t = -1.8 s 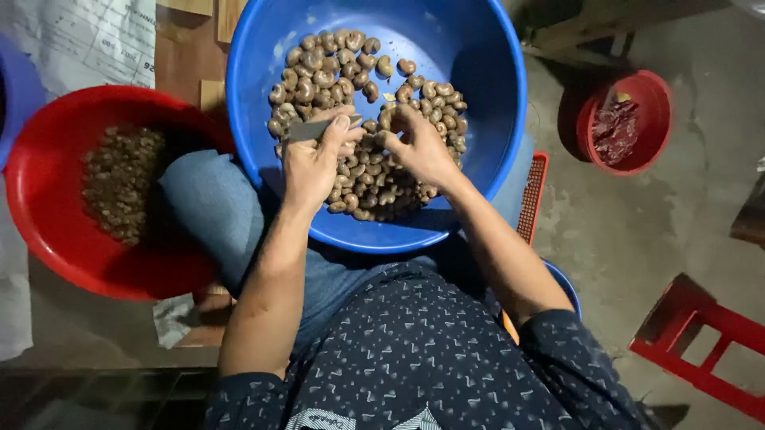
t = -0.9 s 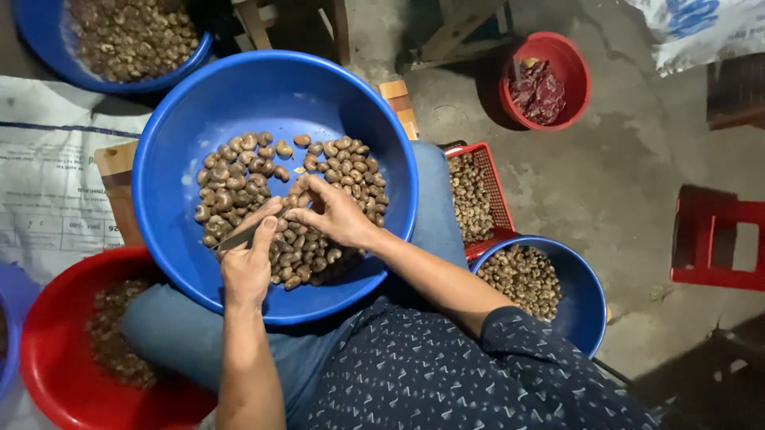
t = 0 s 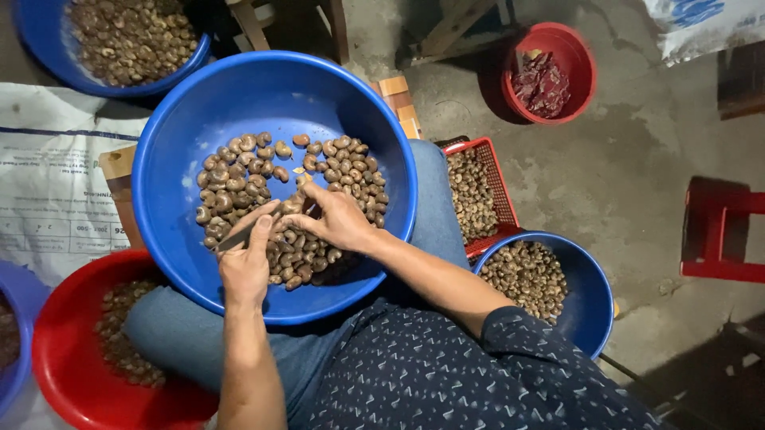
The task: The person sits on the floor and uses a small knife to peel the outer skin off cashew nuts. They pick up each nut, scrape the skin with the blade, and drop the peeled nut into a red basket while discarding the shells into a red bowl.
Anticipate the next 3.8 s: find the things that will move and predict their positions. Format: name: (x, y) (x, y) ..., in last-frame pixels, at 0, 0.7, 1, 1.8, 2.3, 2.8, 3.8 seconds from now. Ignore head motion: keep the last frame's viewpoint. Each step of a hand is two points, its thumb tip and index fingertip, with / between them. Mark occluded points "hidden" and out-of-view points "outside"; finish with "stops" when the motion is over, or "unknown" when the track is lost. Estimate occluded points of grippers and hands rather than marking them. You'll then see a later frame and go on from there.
right hand: (292, 222)/(301, 205) (290, 218)/(307, 216) (292, 211)/(292, 226) (395, 163)/(392, 152) (475, 179)/(486, 173) (328, 188)/(320, 186) (297, 214)/(284, 196)

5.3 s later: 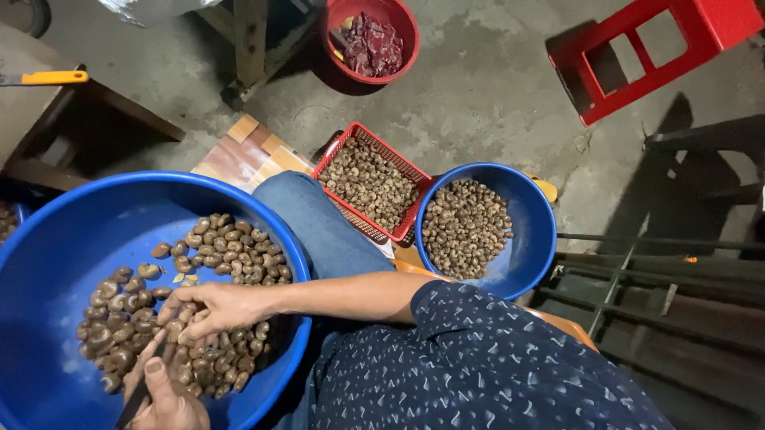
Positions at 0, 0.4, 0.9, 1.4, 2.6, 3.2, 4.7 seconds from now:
right hand: (192, 334)/(163, 319) (187, 335)/(168, 317) (184, 341)/(183, 325) (187, 328)/(184, 325) (269, 190)/(271, 169) (316, 163)/(314, 151) (207, 326)/(207, 327)

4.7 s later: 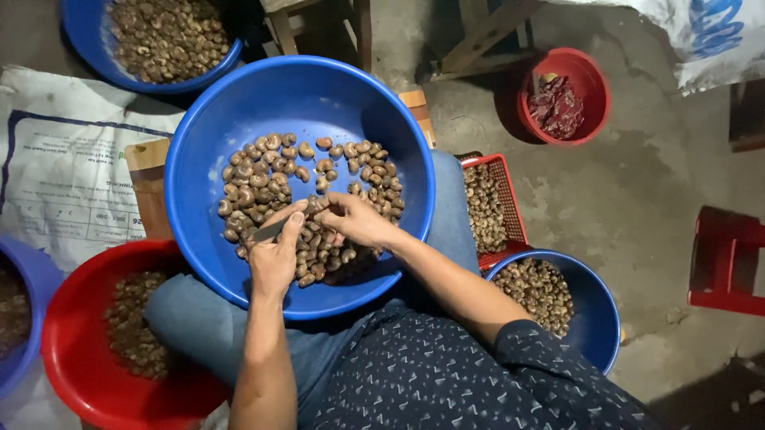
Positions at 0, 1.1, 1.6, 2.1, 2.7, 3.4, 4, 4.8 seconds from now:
left hand: (296, 215)/(305, 206) (283, 214)/(290, 204) (297, 214)/(307, 205) (300, 216)/(303, 209) (296, 218)/(299, 212) (303, 225)/(308, 219) (294, 220)/(300, 213) (287, 219)/(289, 211)
right hand: (325, 218)/(321, 219) (317, 219)/(311, 197) (315, 219)/(317, 201) (314, 223)/(319, 207) (310, 228)/(318, 218) (313, 228)/(325, 220) (312, 227)/(318, 237) (496, 159)/(492, 160)

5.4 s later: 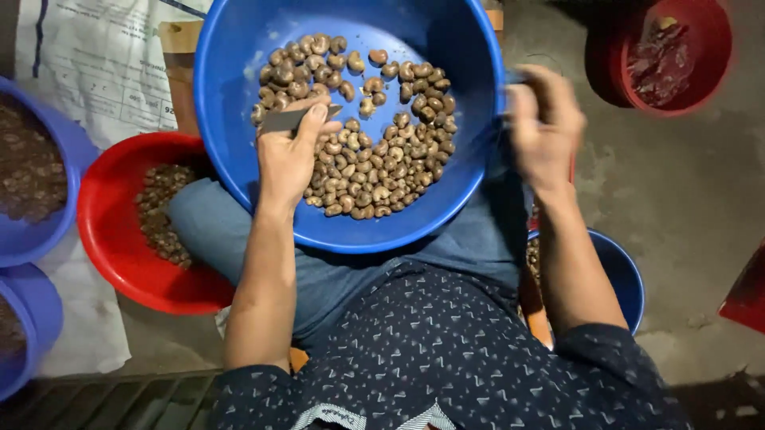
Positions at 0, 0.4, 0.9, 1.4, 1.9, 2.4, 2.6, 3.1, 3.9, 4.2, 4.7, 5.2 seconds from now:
small dark knife: (293, 118) (306, 126) (303, 129) (315, 129) (315, 132) (311, 133) (312, 134) (312, 133) (308, 131) (306, 130) (310, 132) (303, 126)
brown cashew nut: hidden hidden (348, 88) (356, 125) (360, 127) (356, 126) (357, 128) (353, 129) (354, 128) (352, 129) (355, 133) hidden
left hand: (319, 109)/(325, 97) (334, 118)/(340, 107) (328, 115)/(333, 103) (340, 122)/(344, 114) (338, 125)/(344, 116) (339, 126)/(345, 116) (341, 125)/(348, 117) (336, 127)/(342, 119) (334, 123)/(340, 116) (333, 126)/(339, 116) (340, 126)/(346, 119) (327, 117)/(335, 109)
right hand: (517, 87)/(523, 64) (372, 92)/(360, 83) (371, 105)/(365, 91) (360, 129)/(361, 112) (361, 130)/(361, 113) (355, 138)/(360, 117) (357, 139)/(362, 120) (357, 136)/(362, 128) (361, 127)/(356, 112) (355, 133)/(357, 115) (356, 134)/(360, 115) (546, 91)/(566, 74)

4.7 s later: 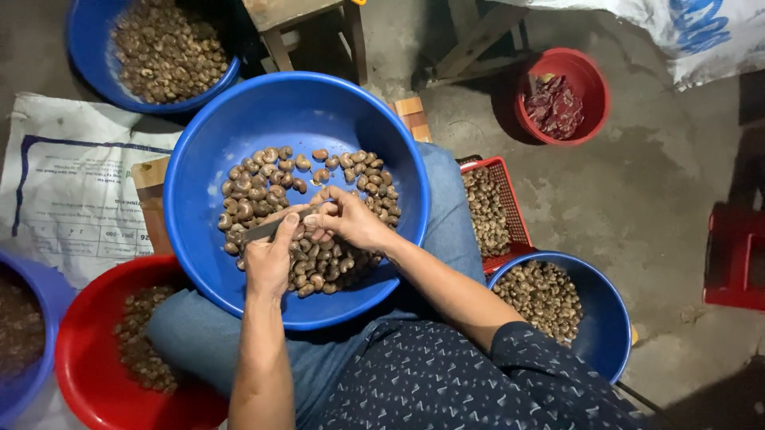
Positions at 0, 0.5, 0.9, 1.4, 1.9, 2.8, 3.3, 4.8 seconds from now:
left hand: (295, 217)/(300, 209) (284, 212)/(290, 204) (287, 209)/(293, 201) (290, 211)/(294, 203) (295, 212)/(301, 205) (288, 213)/(292, 203) (279, 212)/(284, 202) (290, 214)/(296, 204)
right hand: (312, 219)/(314, 203) (453, 151)/(464, 136) (488, 182)/(498, 177) (353, 176)/(332, 154) (331, 175)/(324, 166) (310, 211)/(303, 194) (308, 210)/(302, 195) (307, 224)/(303, 196)

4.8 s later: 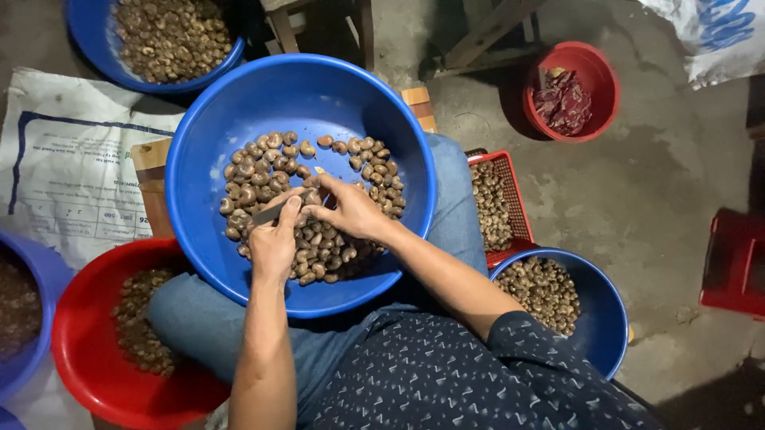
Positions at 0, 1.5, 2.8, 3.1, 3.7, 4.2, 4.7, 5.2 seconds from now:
small dark knife: (274, 211) (273, 214) (262, 216) (264, 219) (262, 220) (248, 214) (255, 214) (258, 214)
left hand: (295, 200)/(300, 191) (294, 206)/(298, 194) (283, 202)/(288, 194) (286, 206)/(291, 196) (286, 203)/(292, 192) (267, 201)/(268, 190) (274, 200)/(273, 189) (277, 204)/(280, 193)
right hand: (310, 211)/(307, 183) (311, 205)/(311, 177) (310, 212)/(300, 180) (308, 209)/(301, 193) (309, 202)/(297, 194) (472, 131)/(463, 135) (476, 145)/(480, 133) (352, 134)/(344, 125)

